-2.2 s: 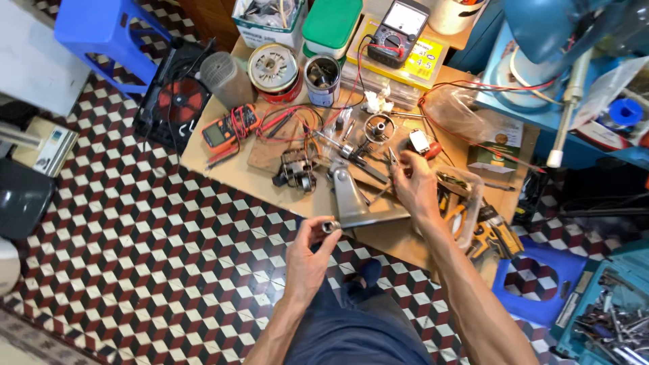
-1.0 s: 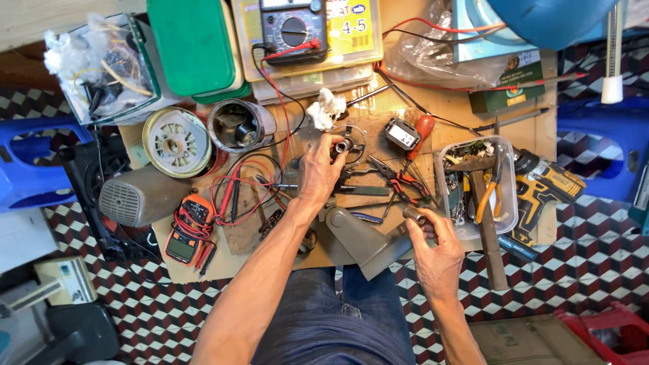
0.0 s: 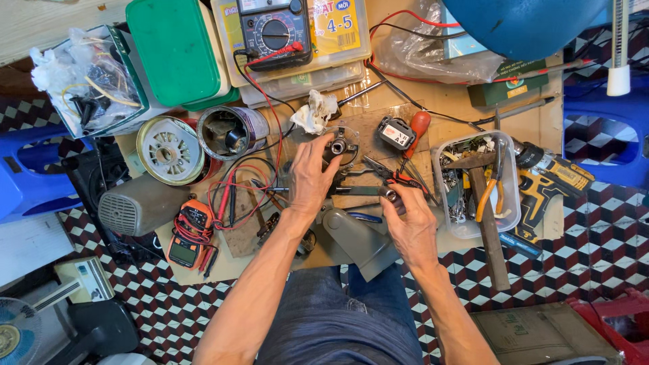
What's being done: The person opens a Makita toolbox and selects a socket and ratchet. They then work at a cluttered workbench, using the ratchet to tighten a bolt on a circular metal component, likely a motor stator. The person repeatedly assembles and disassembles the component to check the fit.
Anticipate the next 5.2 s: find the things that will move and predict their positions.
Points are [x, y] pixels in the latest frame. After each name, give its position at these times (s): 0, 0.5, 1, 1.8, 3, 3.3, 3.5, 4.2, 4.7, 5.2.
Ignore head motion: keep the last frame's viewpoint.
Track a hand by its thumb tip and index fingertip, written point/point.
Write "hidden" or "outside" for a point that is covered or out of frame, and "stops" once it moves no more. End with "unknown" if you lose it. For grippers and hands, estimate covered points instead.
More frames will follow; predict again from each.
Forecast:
chrome deep socket: [336, 148] [334, 157] [335, 157] [337, 158] [338, 158] [339, 157] [343, 161] [345, 163] stops
short dark socket: [391, 197] [359, 193] [369, 193] stops
left hand: [339, 159]/[330, 137] [344, 165]/[327, 147] [339, 164]/[329, 148] [346, 163]/[336, 144] [347, 162]/[338, 148] [347, 161]/[338, 148] [349, 166]/[340, 154] stops
right hand: [383, 202]/[390, 187] [357, 201]/[359, 185] [365, 226]/[370, 209] [408, 239]/[415, 223] [477, 207]/[502, 198] [470, 221]/[503, 208] [416, 193]/[424, 175] [395, 188]/[395, 175] [491, 212]/[509, 202] [515, 211]/[529, 206]

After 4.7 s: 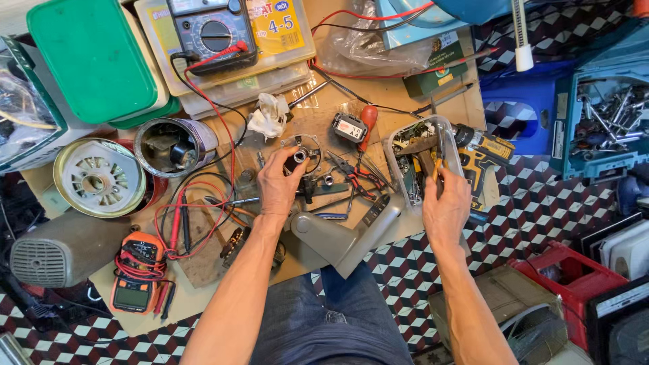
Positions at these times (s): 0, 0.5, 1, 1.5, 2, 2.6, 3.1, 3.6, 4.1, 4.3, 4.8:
wooden-handled hammer: [430, 172] [430, 172] [426, 163] [400, 178] [295, 178] [286, 184] [285, 184] [296, 178] [284, 182] [271, 181] [300, 178]
right hand: [432, 181]/[445, 170] [450, 178]/[459, 172] [427, 177]/[441, 162] [399, 198]/[407, 187] [316, 196]/[317, 169] [317, 193]/[315, 173] [318, 194]/[315, 174] [326, 187]/[329, 168] [316, 189]/[314, 167] [322, 187]/[318, 166] [326, 183]/[323, 161]

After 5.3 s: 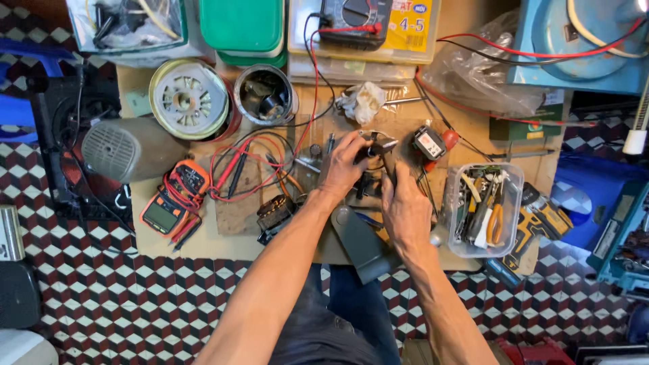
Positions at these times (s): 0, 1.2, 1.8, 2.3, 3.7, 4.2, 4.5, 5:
chrome deep socket: [369, 152] hidden [364, 149] [333, 121] hidden hidden hidden hidden
wooden-handled hammer: [388, 165] [383, 175] [432, 181] [493, 208] [510, 228] hidden hidden hidden
round metal motor end cover: [374, 150] [374, 150] [374, 150] [374, 150] [417, 126] [461, 102] [463, 97] [468, 89]
left hand: [370, 157]/[366, 143] [365, 160]/[367, 143] [367, 155]/[363, 138] [338, 131]/[329, 117] [401, 120]/[393, 126] [446, 92]/[425, 104] [462, 81]/[448, 84] [466, 78]/[447, 83]
right hand: [386, 180]/[396, 164] [381, 184]/[393, 179] [419, 191]/[429, 188] [476, 213]/[495, 217] [444, 137]/[440, 120] [505, 108]/[487, 94] [503, 101]/[491, 76] [489, 97]/[487, 77]

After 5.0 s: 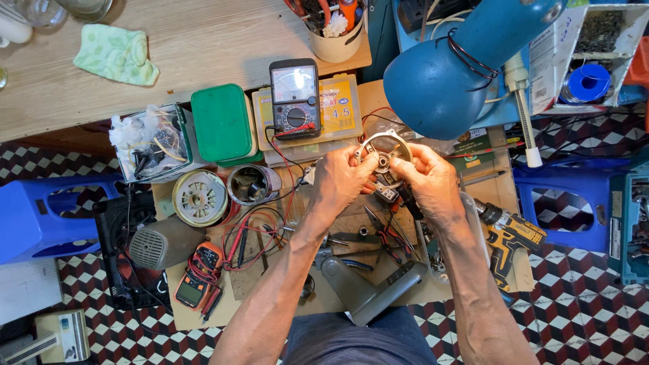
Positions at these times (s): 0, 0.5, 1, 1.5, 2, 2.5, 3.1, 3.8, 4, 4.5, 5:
round metal motor end cover: [383, 159] [384, 160] [385, 159] [380, 162] [380, 163] [377, 164] [376, 163] [372, 166] [369, 167] [367, 171] [363, 200]
left hand: [376, 154]/[373, 158] [375, 156]/[375, 158] [374, 159]/[373, 153] [377, 162]/[375, 148] [371, 157]/[371, 166] [355, 148]/[366, 160] [359, 144]/[365, 164] [357, 151]/[365, 167] [349, 155]/[362, 161] [344, 156]/[362, 163] [354, 198]/[356, 191]
right hand: [396, 162]/[395, 149] [394, 160]/[397, 151] [393, 159]/[396, 147] [389, 162]/[394, 148] [390, 163]/[392, 155] [397, 155]/[389, 160] [403, 158]/[387, 160] [399, 156]/[384, 156] [396, 159]/[383, 154] [391, 164]/[382, 155] [375, 199]/[373, 189]

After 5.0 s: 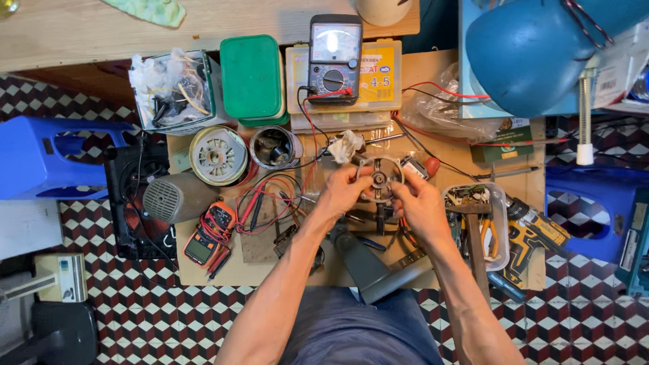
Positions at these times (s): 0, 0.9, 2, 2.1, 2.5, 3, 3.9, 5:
round metal motor end cover: [380, 179] [378, 185] [359, 184] [362, 186] [364, 186] [366, 183] [365, 182] [370, 179]
long dark socket: hidden [355, 161] [319, 193] [322, 193] [346, 191] [361, 184] [325, 176] [317, 181]
left hand: [371, 177]/[373, 169] [343, 167]/[347, 157] [319, 195]/[314, 195] [324, 194]/[317, 192] [353, 192]/[344, 180] [364, 189]/[357, 176] [327, 169]/[322, 162] [321, 148]/[318, 145]
right hand: [395, 181]/[392, 169] [393, 187]/[393, 180] [374, 181]/[378, 174] [375, 184]/[378, 180] [378, 182]/[379, 182] [380, 179]/[383, 187] [383, 179]/[383, 184] [408, 207]/[417, 195]

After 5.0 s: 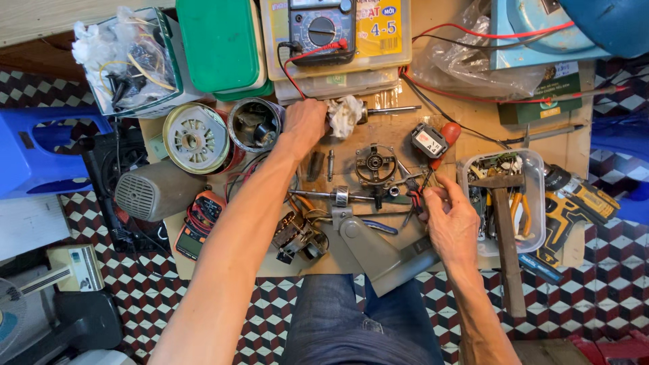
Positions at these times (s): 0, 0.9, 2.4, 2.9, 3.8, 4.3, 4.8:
chrome deep socket: hidden [342, 157] [381, 153] [386, 151] [381, 161] stops
wooden-handled hammer: [506, 231] [506, 231] [506, 196] [517, 200] [417, 181] [421, 179] [405, 184]
left hand: [321, 123]/[317, 119] [341, 168]/[343, 153] [384, 158]/[383, 144] [390, 159]/[386, 143] [383, 169]/[379, 151] stops
right hand: [426, 192]/[436, 176] [426, 225]/[432, 207] [506, 209]/[527, 204] [515, 208]/[531, 203] [415, 204]/[427, 182] [416, 202]/[428, 177] [400, 203]/[411, 179]

